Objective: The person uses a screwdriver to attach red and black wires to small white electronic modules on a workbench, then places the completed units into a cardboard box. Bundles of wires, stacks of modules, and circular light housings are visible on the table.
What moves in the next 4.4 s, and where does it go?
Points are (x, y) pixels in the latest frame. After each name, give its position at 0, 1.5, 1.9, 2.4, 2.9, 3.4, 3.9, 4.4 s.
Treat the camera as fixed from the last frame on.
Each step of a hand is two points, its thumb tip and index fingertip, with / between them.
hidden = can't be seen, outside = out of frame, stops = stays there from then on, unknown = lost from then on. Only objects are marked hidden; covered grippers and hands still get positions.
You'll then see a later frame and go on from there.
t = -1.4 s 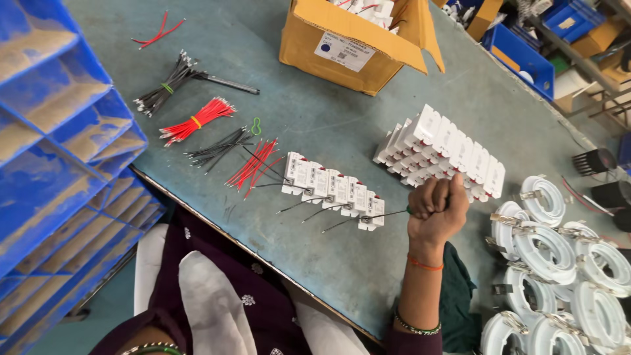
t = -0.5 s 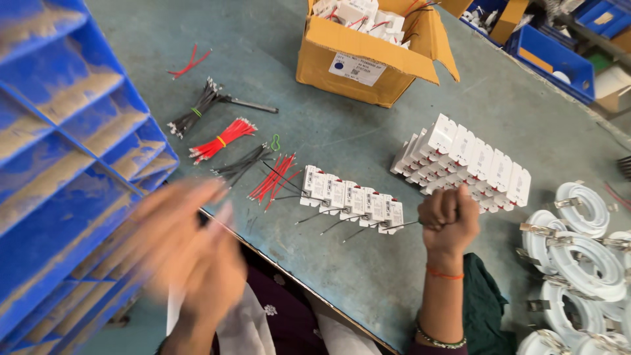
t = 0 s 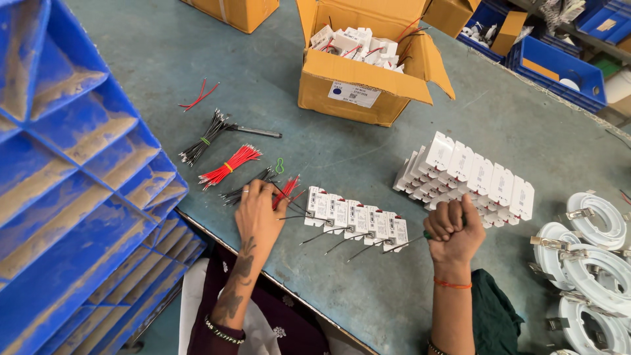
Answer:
green-handled screwdriver: (422, 237) (426, 233) (429, 233) (429, 229) (354, 203) (350, 197) (339, 197) (335, 200)
small bunch of red wires: (285, 192) (235, 183) (247, 201) (289, 205) (285, 202) (289, 201) (301, 206) (301, 209)
left hand: (285, 198)/(277, 194) (237, 191)/(231, 184) (255, 198)/(249, 195) (283, 213)/(291, 190) (298, 197)/(297, 189) (300, 203)/(297, 200) (305, 213)/(300, 212) (302, 213)/(301, 209)
right hand: (469, 196)/(461, 228) (469, 192)/(462, 223) (475, 193)/(465, 225) (488, 189)/(473, 225) (390, 150)/(385, 188) (388, 151)/(380, 186) (375, 156)/(366, 190) (369, 159)/(360, 194)

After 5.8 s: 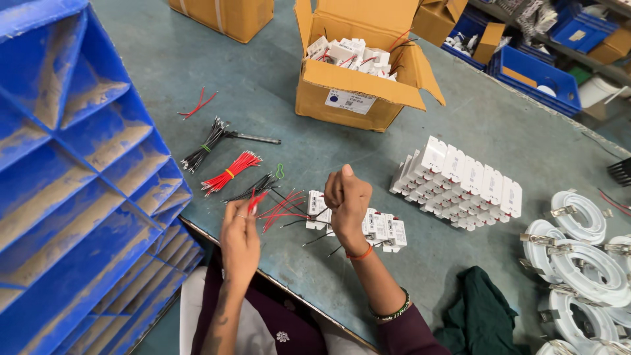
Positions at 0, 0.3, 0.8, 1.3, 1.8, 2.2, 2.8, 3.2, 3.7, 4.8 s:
green-handled screwdriver: (329, 206) (339, 205) (374, 203) (359, 207) (349, 206) (348, 207) (345, 206) (346, 205) (365, 210) (366, 214)
small bunch of red wires: (255, 202) (272, 213) (301, 213) (308, 230) (314, 229) (317, 229) (320, 228) (301, 230) (309, 235) (330, 237)
left hand: (252, 209)/(255, 195) (282, 213)/(278, 207) (306, 213)/(309, 213) (313, 231)/(316, 222) (316, 232)/(316, 225) (319, 231)/(319, 224) (321, 231)/(322, 223) (309, 225)/(311, 222) (318, 233)/(312, 224) (332, 238)/(333, 232)
right hand: (349, 169)/(345, 201) (366, 165)/(358, 199) (414, 159)/(404, 196) (383, 156)/(381, 194) (365, 159)/(365, 196) (363, 160)/(362, 197) (361, 161)/(359, 198) (359, 160)/(358, 195) (389, 164)/(385, 201) (381, 168)/(381, 204)

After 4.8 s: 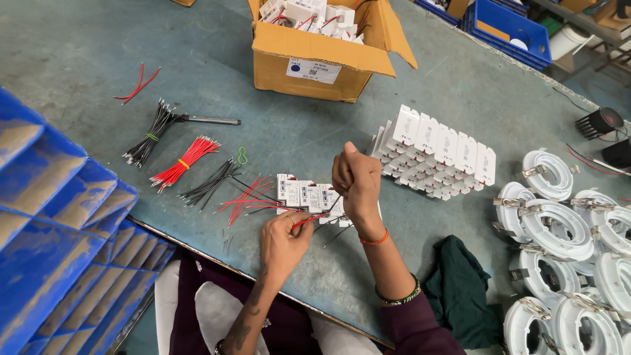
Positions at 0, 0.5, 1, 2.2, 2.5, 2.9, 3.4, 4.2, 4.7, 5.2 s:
green-handled screwdriver: (340, 195) (339, 196) (338, 194) (368, 196) (367, 198) (361, 201) stops
small bunch of red wires: (307, 221) (309, 220) (315, 221) (321, 231) (330, 234) (318, 239) (317, 238) (321, 239) stops
left hand: (308, 221)/(309, 214) (311, 221)/(311, 215) (316, 218)/(315, 215) (325, 224)/(326, 220) (333, 224)/(330, 222) (327, 227)/(326, 223) (326, 227)/(323, 225) (327, 227)/(326, 223) stops
right hand: (352, 146)/(355, 184) (350, 147)/(352, 184) (351, 148)/(349, 184) (396, 142)/(393, 184) (389, 146)/(388, 186) (381, 158)/(377, 195) stops

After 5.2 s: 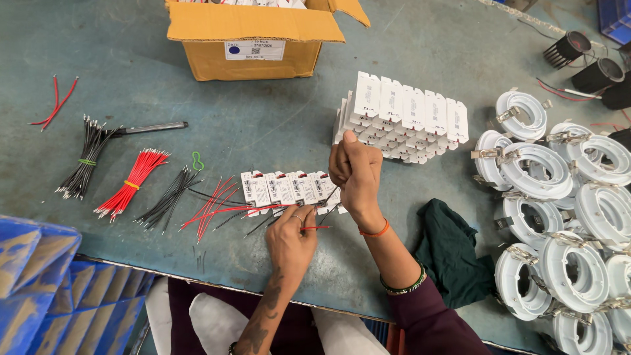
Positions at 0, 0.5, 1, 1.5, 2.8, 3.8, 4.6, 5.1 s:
green-handled screwdriver: (337, 185) (336, 187) (366, 182) (375, 179) (355, 180) (364, 188) stops
small bunch of red wires: (312, 228) (316, 227) (264, 251) (334, 253) (322, 213) (322, 214) (325, 213) (329, 210)
left hand: (312, 213)/(310, 208) (315, 211)/(314, 205) (269, 249)/(257, 229) (327, 259)/(338, 261) (330, 218)/(330, 211) (331, 217)/(329, 210) (334, 217)/(332, 210) (338, 210)/(337, 205)
right hand: (352, 136)/(353, 177) (347, 137)/(346, 176) (383, 126)/(381, 169) (391, 123)/(391, 167) (357, 126)/(365, 166) (382, 141)/(382, 181) (373, 141)/(375, 180) (374, 140)/(375, 179)

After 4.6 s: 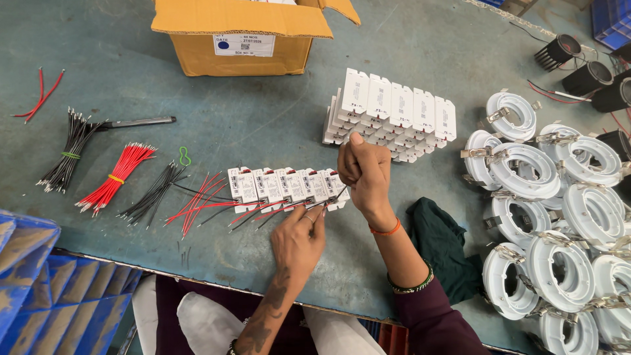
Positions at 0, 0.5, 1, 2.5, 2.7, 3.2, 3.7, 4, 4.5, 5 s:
small bunch of red wires: (314, 210) (317, 207) (317, 208) (316, 210) (318, 209) (317, 208) (318, 210) (312, 213) (313, 227) (321, 228)
left hand: (322, 214)/(320, 207) (326, 207)/(325, 202) (323, 209)/(325, 203) (321, 209)/(323, 202) (326, 209)/(325, 204) (325, 207)/(327, 200) (326, 210)/(326, 202) (324, 224)/(324, 211) (310, 240)/(314, 225) (319, 230)/(319, 226)

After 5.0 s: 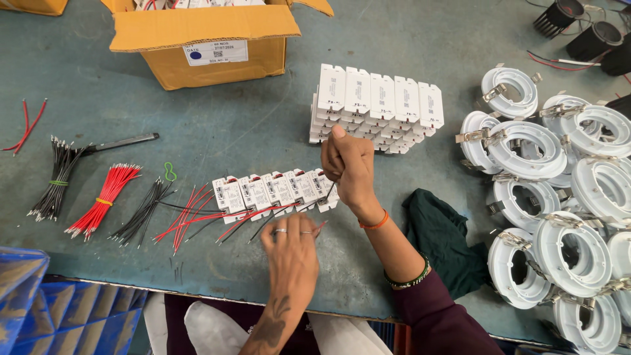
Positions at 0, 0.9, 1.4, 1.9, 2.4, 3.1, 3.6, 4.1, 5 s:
green-handled screwdriver: (335, 180) (335, 181) (336, 181) (334, 181) (334, 182) (383, 145) (364, 188) (368, 180) (368, 180)
small bunch of red wires: (314, 230) (307, 211) (307, 211) (310, 208) (310, 208) hidden hidden hidden hidden
left hand: (312, 232)/(312, 228) (307, 221)/(312, 203) (308, 219)/(314, 200) (311, 214)/(317, 198) (313, 218)/(318, 201) (241, 211)/(225, 193) (238, 210)/(213, 194) (272, 224)/(242, 198) (250, 205)/(246, 215)
right hand: (342, 128)/(345, 168) (343, 128)/(347, 169) (346, 129)/(348, 169) (345, 129)/(349, 171) (345, 131)/(349, 171) (333, 128)/(355, 139) (323, 191)/(314, 173) (313, 202)/(300, 192) (304, 210)/(288, 205)

